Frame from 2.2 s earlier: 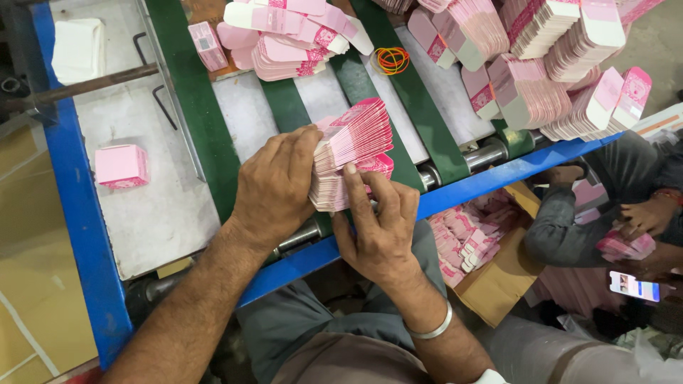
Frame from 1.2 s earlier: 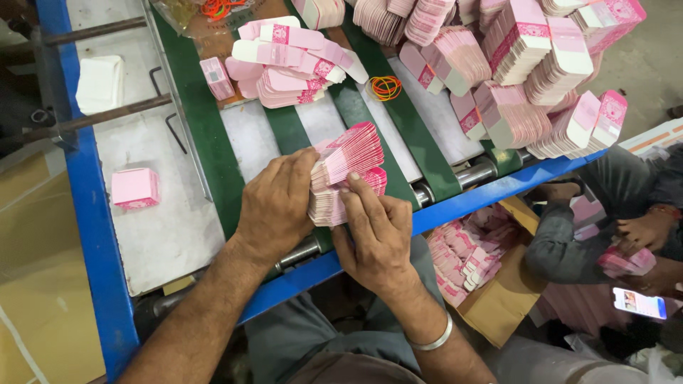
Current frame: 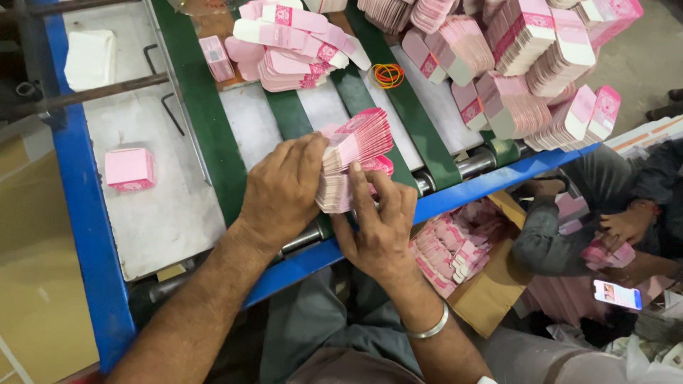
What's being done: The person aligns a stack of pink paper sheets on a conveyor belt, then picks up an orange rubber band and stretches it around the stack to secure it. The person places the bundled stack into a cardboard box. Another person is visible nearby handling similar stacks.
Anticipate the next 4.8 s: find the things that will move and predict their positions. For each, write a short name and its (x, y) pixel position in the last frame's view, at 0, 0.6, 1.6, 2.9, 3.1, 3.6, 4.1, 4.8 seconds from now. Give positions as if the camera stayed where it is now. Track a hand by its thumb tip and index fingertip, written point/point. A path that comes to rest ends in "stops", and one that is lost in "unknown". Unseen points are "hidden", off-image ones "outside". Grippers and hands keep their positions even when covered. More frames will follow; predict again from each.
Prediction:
left hand: (318, 169)/(321, 137) (318, 171)/(321, 139) (322, 184)/(321, 147) (323, 182)/(322, 150) (325, 180)/(323, 149) (325, 181)/(322, 148) (329, 177)/(323, 148) (321, 176)/(321, 149)
right hand: (337, 207)/(356, 164) (340, 208)/(356, 170) (344, 217)/(363, 180) (342, 217)/(356, 181) (343, 216)/(356, 181) (343, 219)/(357, 181) (336, 221)/(357, 169) (338, 220)/(358, 173)

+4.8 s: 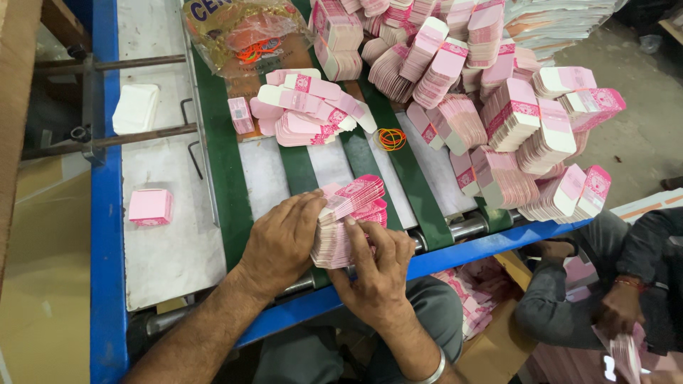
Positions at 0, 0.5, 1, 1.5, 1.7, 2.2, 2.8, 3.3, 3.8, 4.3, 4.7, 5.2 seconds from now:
thick stack of pink carton blanks: (343, 224) (342, 225) (341, 225) (341, 224) (340, 224) (340, 225) (337, 223) (322, 211) (309, 216) (312, 212) (310, 210) (311, 205)
thin bunch of pink carton blanks: hidden hidden hidden hidden hidden hidden (345, 187) (327, 173) (319, 163) (325, 95) (316, 93) (323, 96)
left hand: (318, 222)/(319, 199) (316, 219)/(318, 198) (316, 221)/(319, 198) (315, 217)/(317, 196) (316, 219)/(318, 198) (315, 218)/(318, 196) (311, 222)/(313, 192) (322, 239)/(310, 174) (307, 190)/(306, 171) (305, 102)/(286, 99) (307, 107)/(292, 89) (312, 246)/(289, 168)
right hand: (331, 262)/(350, 222) (330, 259)/(348, 224) (331, 260)/(349, 222) (329, 260)/(351, 217) (330, 261)/(347, 215) (329, 258)/(347, 214) (332, 254)/(344, 207) (315, 248)/(321, 184) (315, 241)/(320, 189) (317, 239)/(330, 192) (317, 236)/(331, 195) (309, 231)/(323, 185)

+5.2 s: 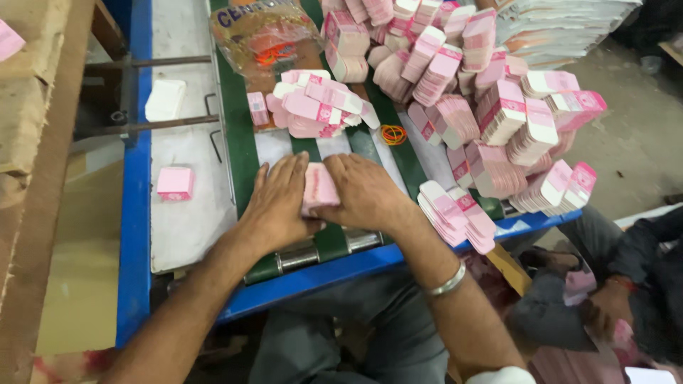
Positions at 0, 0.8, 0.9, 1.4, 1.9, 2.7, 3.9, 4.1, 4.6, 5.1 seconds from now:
thick stack of pink carton blanks: (319, 189) (332, 187) (332, 186) (318, 187) (341, 183) (327, 209) (298, 176) (298, 178) (296, 178) (302, 180)
orange rubber band: hidden hidden hidden hidden hidden hidden hidden hidden (386, 127) (372, 146)
left hand: (318, 229)/(300, 156) (327, 221)/(306, 163) (326, 221)/(309, 172) (320, 219)/(306, 173) (335, 225)/(296, 143) (332, 224)/(319, 182) (294, 164)/(296, 149) (294, 164)/(299, 151) (294, 161)/(298, 148) (293, 163)/(306, 152)
right hand: (317, 211)/(331, 170) (340, 210)/(351, 155) (339, 210)/(348, 159) (320, 214)/(317, 163) (345, 201)/(356, 161) (320, 236)/(348, 200) (399, 144)/(394, 138) (396, 144)/(392, 137) (398, 138)/(399, 133) (380, 149)/(377, 133)

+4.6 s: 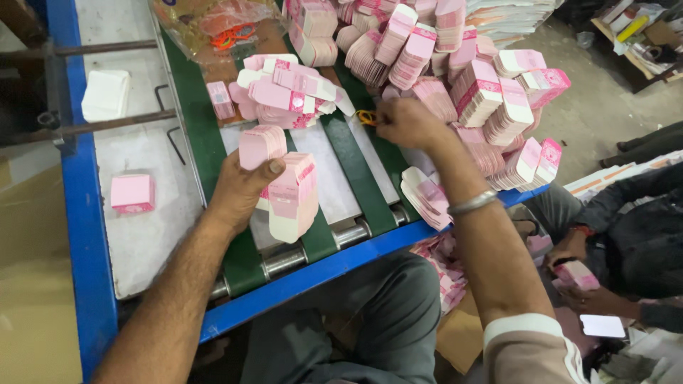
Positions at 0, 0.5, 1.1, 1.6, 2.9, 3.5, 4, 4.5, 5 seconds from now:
thick stack of pink carton blanks: (281, 179) (288, 182) (303, 205) (303, 201) (302, 201) (305, 188) (300, 188) (293, 176) (298, 172)
orange rubber band: (370, 117) (362, 141) (324, 174) (344, 168) (355, 183) (325, 202) (300, 210) (295, 209) (302, 183)
left hand: (280, 162)/(279, 146) (279, 165)/(289, 150) (301, 201)/(306, 161) (296, 202)/(301, 157) (299, 197)/(300, 153) (324, 199)/(297, 157) (313, 183)/(290, 156) (301, 182)/(284, 143) (320, 207)/(293, 140)
right hand: (383, 129)/(384, 123) (372, 144)/(367, 127) (333, 172)/(328, 156) (361, 160)/(359, 153) (353, 192)/(371, 139) (310, 242)/(334, 164) (297, 227)/(307, 159) (300, 213)/(309, 167) (310, 210)/(315, 162)

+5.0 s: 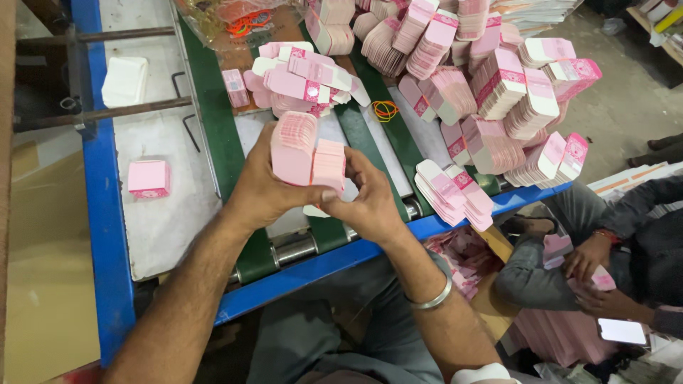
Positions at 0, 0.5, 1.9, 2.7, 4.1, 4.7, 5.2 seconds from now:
thick stack of pink carton blanks: (309, 160) (235, 108) (257, 176) (289, 167) (212, 117) (227, 147) (236, 186)
orange rubber band: (314, 171) (279, 188) (336, 159) (352, 161) hidden (300, 144) (310, 180)
left hand: (331, 194)/(305, 128) (251, 112)/(222, 76) (227, 197)/(270, 132) (305, 194)/(289, 119) (205, 112)/(192, 88) (194, 144)/(229, 104) (198, 188)/(244, 139)
right hand: (321, 198)/(327, 151) (289, 241)/(290, 223) (412, 121)/(394, 125) (380, 171)/(356, 164) (281, 229)/(271, 201) (318, 168)/(310, 158) (322, 233)/(321, 227)

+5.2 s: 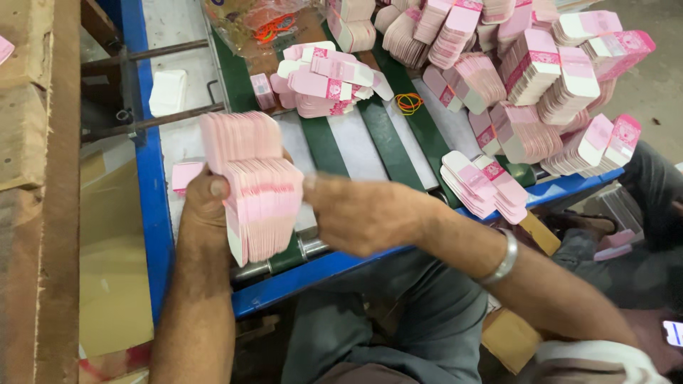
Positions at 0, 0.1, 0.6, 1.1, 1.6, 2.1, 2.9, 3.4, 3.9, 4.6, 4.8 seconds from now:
thick stack of pink carton blanks: (254, 181) (258, 194) (264, 205) (272, 196) (269, 198) (312, 203) (331, 181) (327, 187) (303, 154) (242, 131) (241, 129)
orange rubber band: (321, 173) (323, 180) (333, 220) (342, 197) (345, 190) (353, 164) (336, 201) (328, 194) (307, 165) hidden hidden
left hand: (217, 184)/(261, 137) (218, 201)/(268, 156) (226, 206)/(260, 162) (235, 211)/(283, 150) (236, 211)/(285, 158) (297, 217)/(321, 154) (340, 201)/(332, 146) (329, 195)/(326, 149) (309, 145)/(290, 116) (213, 113)/(225, 99) (206, 111)/(227, 95)
right hand: (334, 225)/(333, 218) (340, 249)/(340, 239) (365, 271)/(370, 261) (384, 224)/(383, 214) (408, 187)/(374, 160) (375, 158)/(373, 161) (353, 240)/(338, 209) (355, 235)/(343, 198) (315, 236)/(316, 189) (290, 230)/(291, 186) (291, 224)/(291, 186)

